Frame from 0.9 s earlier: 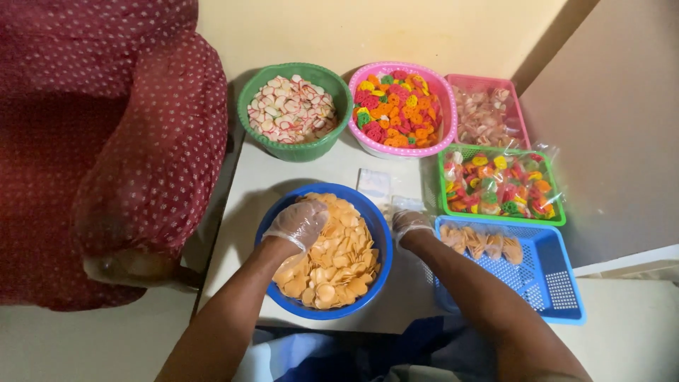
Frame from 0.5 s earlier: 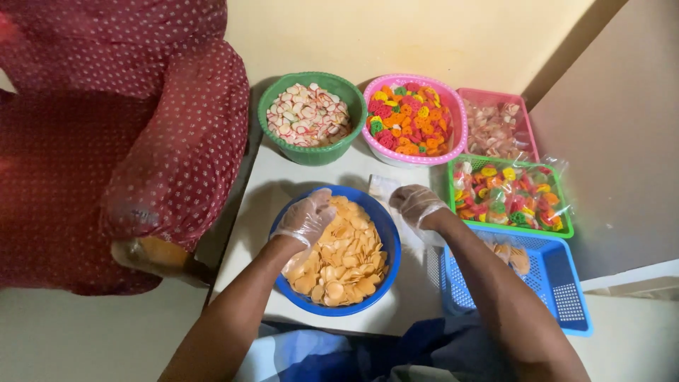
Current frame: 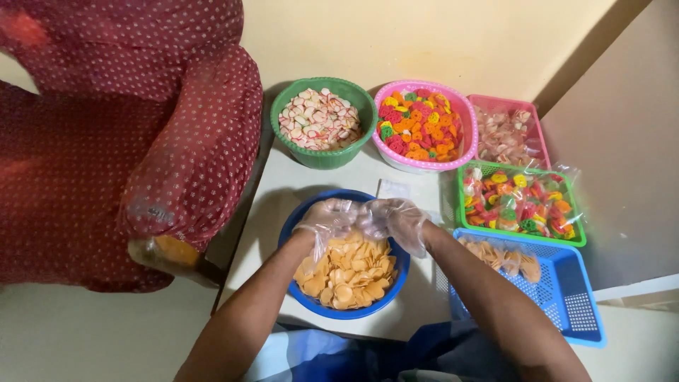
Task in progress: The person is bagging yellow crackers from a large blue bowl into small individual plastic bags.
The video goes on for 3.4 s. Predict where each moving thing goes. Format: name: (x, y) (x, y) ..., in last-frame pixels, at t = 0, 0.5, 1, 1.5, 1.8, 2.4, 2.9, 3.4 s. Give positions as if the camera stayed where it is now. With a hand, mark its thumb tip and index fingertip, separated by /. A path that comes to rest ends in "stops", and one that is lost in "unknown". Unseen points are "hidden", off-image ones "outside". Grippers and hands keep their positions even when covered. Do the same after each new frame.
left hand: (353, 216)/(349, 206) (342, 212)/(338, 204) (340, 204)/(329, 194) (372, 219)/(367, 211) (363, 208)/(359, 206) (368, 212)/(365, 222) (354, 202)/(351, 202) (351, 206)/(350, 207)
right hand: (374, 208)/(361, 214) (371, 214)/(367, 213) (371, 214)/(372, 219) (366, 207)/(372, 220) (368, 211)/(373, 224) (373, 214)/(371, 208) (367, 232)/(362, 211) (367, 214)/(366, 210)

